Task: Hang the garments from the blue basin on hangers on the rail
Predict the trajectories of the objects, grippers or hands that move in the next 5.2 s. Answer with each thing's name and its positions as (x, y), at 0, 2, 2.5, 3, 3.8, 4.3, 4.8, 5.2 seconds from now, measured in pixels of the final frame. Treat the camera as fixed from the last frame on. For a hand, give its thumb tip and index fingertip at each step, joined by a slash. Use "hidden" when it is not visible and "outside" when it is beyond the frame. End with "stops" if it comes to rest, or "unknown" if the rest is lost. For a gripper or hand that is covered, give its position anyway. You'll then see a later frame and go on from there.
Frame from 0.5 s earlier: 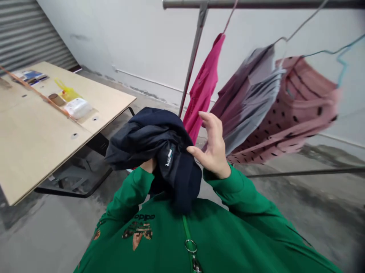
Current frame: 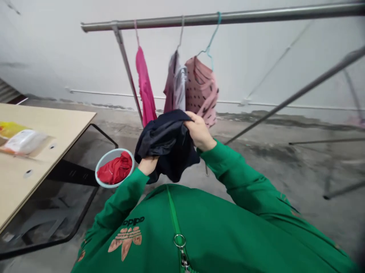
navy blue jacket: (167, 144) (187, 160) (193, 156) (188, 149) (171, 155) (182, 153) (188, 149) (172, 150)
purple hanger: hidden hidden outside (343, 190) (180, 150) (189, 138) (188, 123) (198, 114)
left hand: (163, 159)/(162, 153) (180, 142)/(176, 152) (193, 138)/(183, 145) (193, 121)/(182, 130) (149, 132)/(154, 129) (145, 135)/(151, 122) (177, 132)/(176, 125) (175, 115)/(173, 114)

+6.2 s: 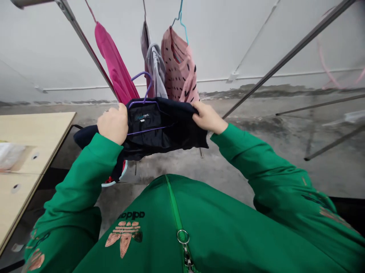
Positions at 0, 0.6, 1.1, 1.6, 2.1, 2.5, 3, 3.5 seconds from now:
navy blue jacket: (157, 127) (166, 135) (187, 137) (196, 143) (327, 163) (282, 132) (208, 74) (202, 98)
purple hanger: (145, 110) (168, 117) (201, 107) (203, 121) (277, 115) (266, 39) outside outside
left hand: (123, 115)/(123, 107) (145, 125)/(143, 111) (135, 130)/(135, 122) (161, 131)/(163, 126) (179, 139)/(182, 134) (174, 151)/(175, 148) (162, 157)/(164, 156) (164, 157)/(165, 156)
right hand: (191, 119)/(186, 115) (193, 127)/(185, 125) (233, 121)/(222, 121) (238, 132)/(228, 135) (308, 154)/(301, 147) (275, 75)/(272, 78) (224, 34)/(218, 40) (224, 39)/(217, 44)

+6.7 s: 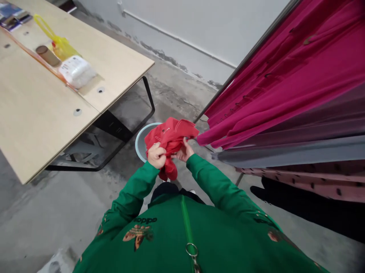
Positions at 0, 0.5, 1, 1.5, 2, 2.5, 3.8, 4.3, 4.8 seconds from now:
red collared jacket: (170, 140) (290, 141) hidden hidden hidden hidden hidden hidden hidden
left hand: (164, 155)/(165, 158) (181, 197)/(188, 196) (310, 240)/(318, 202) unknown

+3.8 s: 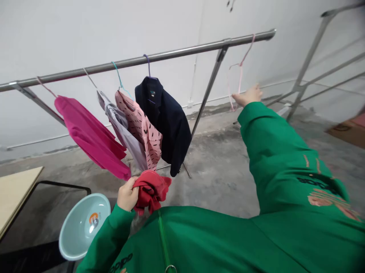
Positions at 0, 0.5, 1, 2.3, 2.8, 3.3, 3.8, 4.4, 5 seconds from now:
red collared jacket: (151, 190) (127, 199) (123, 183) (140, 177) (143, 173) (116, 189) (106, 184) (111, 195) (104, 191)
light pink hanger: (238, 76) (246, 76) (230, 133) (143, 166) (140, 170) (138, 150) (136, 152) (106, 180) (96, 173)
left hand: (137, 184)/(142, 180) (108, 185)/(110, 178) (99, 163)/(101, 163) (106, 170)/(103, 169) (131, 172)/(130, 165) (100, 165)/(104, 158) (88, 172)/(94, 163) (54, 203)/(65, 186) (51, 204)/(46, 186)
right hand: (233, 97)/(257, 87) (251, 101)/(245, 100) (255, 150)/(245, 150) (144, 161)/(152, 161) (142, 168)/(148, 171) (186, 144)/(184, 142) (117, 189)/(118, 178) (147, 153)/(146, 154) (151, 182)/(149, 183)

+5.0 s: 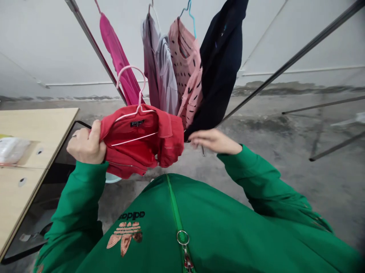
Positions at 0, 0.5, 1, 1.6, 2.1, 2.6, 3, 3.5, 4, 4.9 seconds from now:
red collared jacket: (143, 140) (151, 144) (165, 141) (172, 137) (174, 144) (164, 138) (167, 138) (170, 140) (177, 142) (186, 154)
light pink hanger: (137, 121) (147, 125) (158, 116) (180, 117) (175, 123) (159, 120) (161, 120) (156, 121) (167, 124) (185, 137)
left hand: (100, 137)/(95, 121) (107, 136)/(109, 120) (127, 157)/(128, 134) (115, 131)/(118, 131) (135, 136)/(138, 135) (122, 127)/(125, 127) (119, 128)/(124, 128) (142, 129)/(136, 113) (149, 127)/(152, 125) (165, 136)/(175, 129)
right hand: (193, 144)/(187, 145) (187, 129)/(176, 129) (198, 115)/(187, 115) (214, 120)/(207, 118) (204, 124)/(199, 125) (205, 127)/(200, 127) (214, 122)/(201, 122) (205, 124)/(197, 126) (215, 131)/(207, 128) (224, 161)/(221, 163)

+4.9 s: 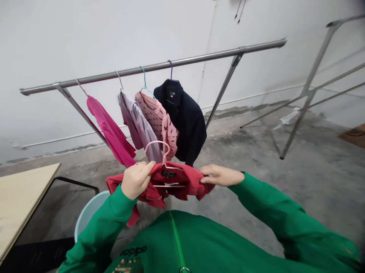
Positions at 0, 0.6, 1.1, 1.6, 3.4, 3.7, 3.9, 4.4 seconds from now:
red collared jacket: (168, 184) (287, 200) (259, 124) (230, 105) (200, 145) stops
light pink hanger: (165, 168) (261, 152) (248, 74) (224, 64) hidden hidden hidden hidden
left hand: (148, 171)/(155, 163) (174, 182)/(178, 175) (166, 186)/(167, 182) (162, 192)/(162, 188) (151, 211)/(150, 215) (129, 210)/(132, 208) (116, 200)/(120, 201) unknown
right hand: (201, 181)/(202, 184) (336, 189)/(327, 189) (277, 88)/(270, 90) (242, 77)/(240, 83) unknown

